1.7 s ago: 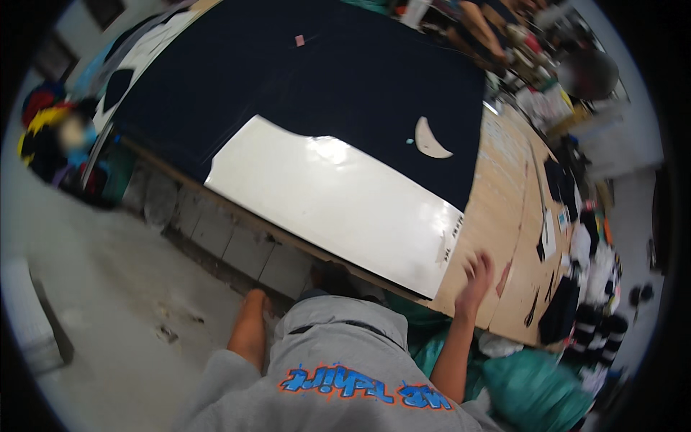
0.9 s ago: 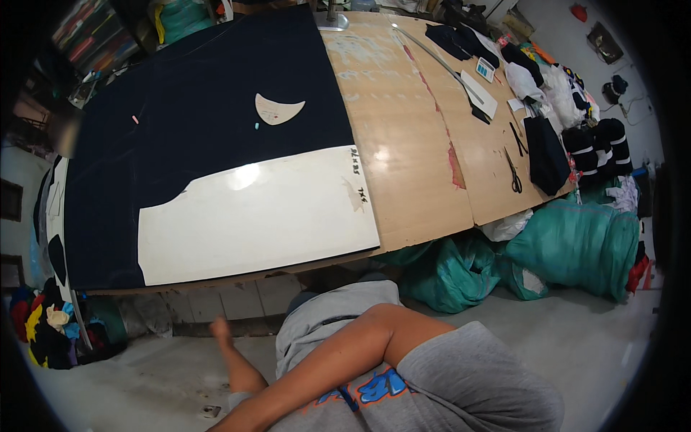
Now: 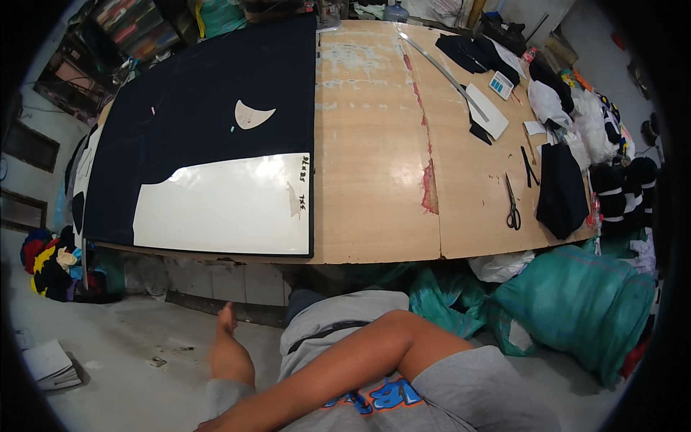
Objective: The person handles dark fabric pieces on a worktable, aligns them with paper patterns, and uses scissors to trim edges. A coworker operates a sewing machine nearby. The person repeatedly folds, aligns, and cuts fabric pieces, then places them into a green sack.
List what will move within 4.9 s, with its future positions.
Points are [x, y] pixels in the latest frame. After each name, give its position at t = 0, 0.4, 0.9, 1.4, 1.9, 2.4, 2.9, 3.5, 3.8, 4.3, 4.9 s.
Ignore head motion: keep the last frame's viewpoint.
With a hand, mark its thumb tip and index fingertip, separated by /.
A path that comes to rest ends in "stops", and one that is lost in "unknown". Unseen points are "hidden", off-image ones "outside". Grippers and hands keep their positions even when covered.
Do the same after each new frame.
left hand: [230, 300]/[231, 311] [291, 314]/[288, 316] [231, 259]/[230, 279] [228, 261]/[234, 272] [278, 291]/[277, 293] [285, 296]/[287, 298] [238, 291]/[240, 292] [160, 214]/[163, 215] [179, 154]/[181, 153] [196, 100]/[190, 94] [195, 99]/[189, 94]
right hand: outside [260, 389]/[251, 384] [404, 241]/[411, 246] [432, 253]/[439, 258] [460, 286]/[465, 292] [421, 241]/[429, 254] [379, 239]/[385, 250] [364, 226]/[366, 225] [348, 175]/[348, 172] [374, 124]/[382, 120] [376, 127]/[388, 119]

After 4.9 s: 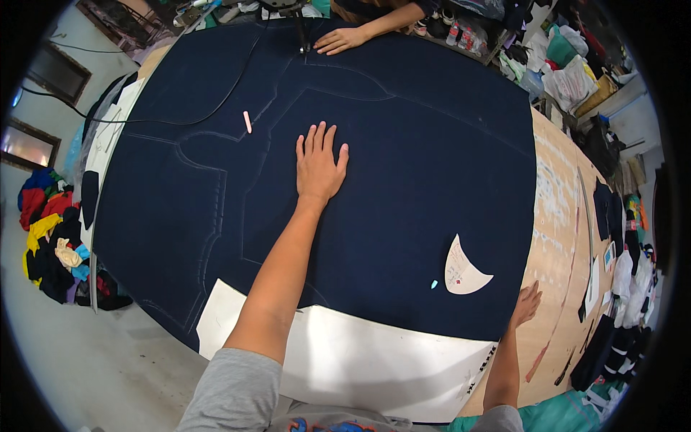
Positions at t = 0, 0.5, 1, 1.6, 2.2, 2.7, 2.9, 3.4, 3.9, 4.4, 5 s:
left hand: [344, 147]/[331, 126] [343, 147]/[331, 126] [341, 147]/[329, 127] [340, 146]/[329, 126] [337, 145]/[327, 125] [335, 144]/[325, 125] [335, 144]/[325, 125] [334, 144]/[323, 125] [332, 143]/[318, 124] [330, 142]/[321, 124] [318, 137]/[310, 121]

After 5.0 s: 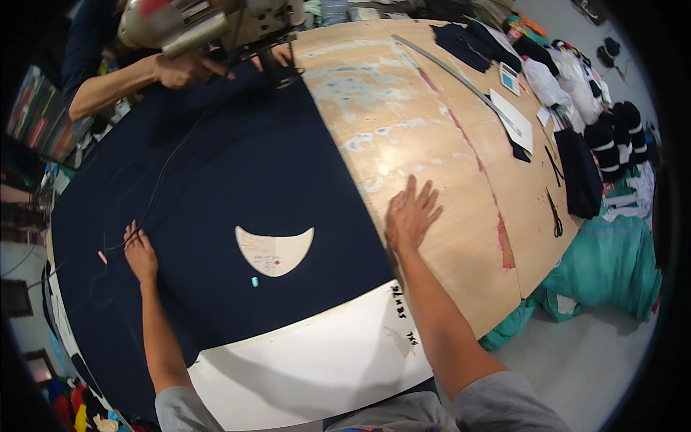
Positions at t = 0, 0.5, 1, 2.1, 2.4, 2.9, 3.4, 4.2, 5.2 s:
bunch of dark fabric scraps: [520, 153] [520, 153] [520, 153] [527, 148] [537, 173] [557, 176] [524, 162] [514, 162] [537, 154]
small white paper pattern: [513, 121] [513, 121] [513, 121] [513, 121] [513, 121] [513, 121] [513, 121] [513, 121] [542, 139]
left hand: [138, 233]/[130, 226] [381, 292]/[378, 281] [443, 250]/[425, 242] [439, 242]/[421, 241] [437, 240]/[419, 240] unknown
right hand: [401, 194]/[414, 176] [389, 195]/[403, 174] [513, 247]/[510, 239] [521, 161]/[523, 155] [543, 174]/[544, 168] [568, 168]/[569, 162] [531, 160]/[530, 155] [515, 151]/[517, 145] [542, 144]/[544, 145]

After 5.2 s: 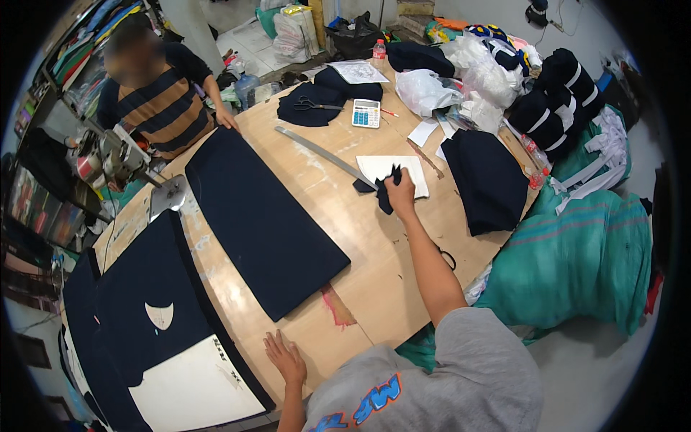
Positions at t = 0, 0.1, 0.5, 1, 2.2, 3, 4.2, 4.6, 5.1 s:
bunch of dark fabric scraps: [387, 192] [390, 194] [450, 295] [398, 272] [448, 215] [466, 336] hidden hidden hidden
small white paper pattern: [391, 173] [392, 172] [393, 196] stops
left hand: [292, 343]/[277, 331] [295, 347]/[279, 334] [296, 344]/[279, 331] [291, 333]/[273, 336] [303, 340]/[282, 343] [280, 328]/[264, 329] [256, 315]/[245, 306] [253, 309]/[244, 303] [183, 256]/[188, 255]
right hand: [391, 178]/[398, 177] [397, 176]/[403, 174] [466, 266]/[457, 273] [388, 246]/[387, 240] [461, 190]/[460, 199] [488, 337]/[483, 342] [328, 288]/[320, 275] [299, 277]/[301, 260] [345, 297]/[358, 285]

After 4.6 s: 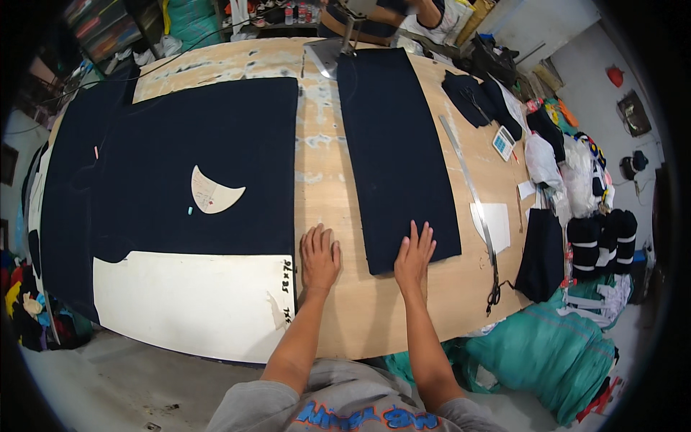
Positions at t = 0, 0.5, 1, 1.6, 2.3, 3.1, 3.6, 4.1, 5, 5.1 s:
curved navy fabric offcut stack: hidden hidden hidden [339, 71] [346, 83] [340, 102] [303, 92] [300, 78] [384, 329] [408, 350]
left hand: [335, 244]/[328, 231] [307, 142]/[309, 145] [334, 70]/[331, 76] [343, 61]/[334, 61] [345, 63]/[338, 61] [339, 70]/[331, 62] [301, 59]/[282, 62] [295, 55]/[268, 56] [393, 328]/[384, 286] [416, 348]/[415, 310]
right hand: [410, 240]/[417, 226] [417, 277]/[432, 273] [415, 285]/[433, 280] [409, 281]/[434, 282] [402, 280]/[434, 284] [407, 280]/[433, 282] [408, 280]/[432, 281] [398, 281]/[431, 280] [430, 314]/[420, 292] [429, 361]/[416, 323]

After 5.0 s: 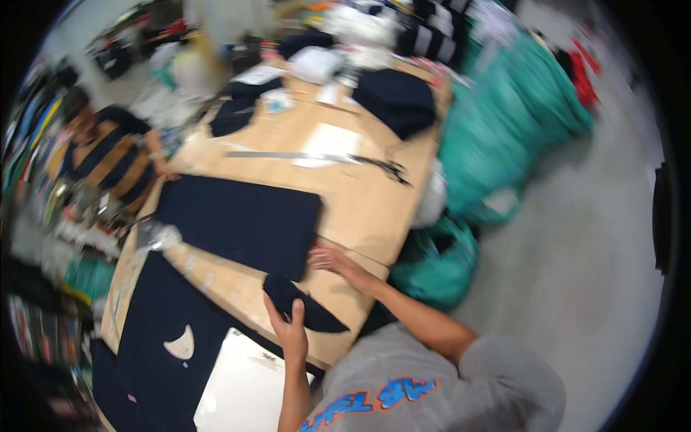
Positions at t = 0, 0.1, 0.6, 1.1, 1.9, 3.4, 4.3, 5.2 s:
long stack of navy fabric panels: [240, 221] [240, 221] [240, 221] [240, 221] [240, 221] [237, 216] [244, 236] [243, 236]
curved navy fabric offcut stack: [302, 306] [336, 297] [445, 257] [446, 247] [452, 273] hidden hidden hidden
small open green sack: [437, 265] [437, 265] [437, 265] [441, 272] [442, 283] [452, 257] stops
left hand: [297, 301]/[270, 285] [330, 291]/[303, 273] [409, 277]/[399, 260] [408, 284]/[402, 272] [426, 308]/[430, 298] [280, 249]/[271, 267] [276, 280]/[270, 290] [321, 251]/[317, 252]
right hand: [333, 256]/[318, 252] [351, 287]/[327, 275] [445, 265]/[440, 264] [443, 240]/[445, 245] [460, 283]/[469, 283] [298, 192]/[304, 181] [315, 227]/[317, 213] [337, 244]/[328, 232]

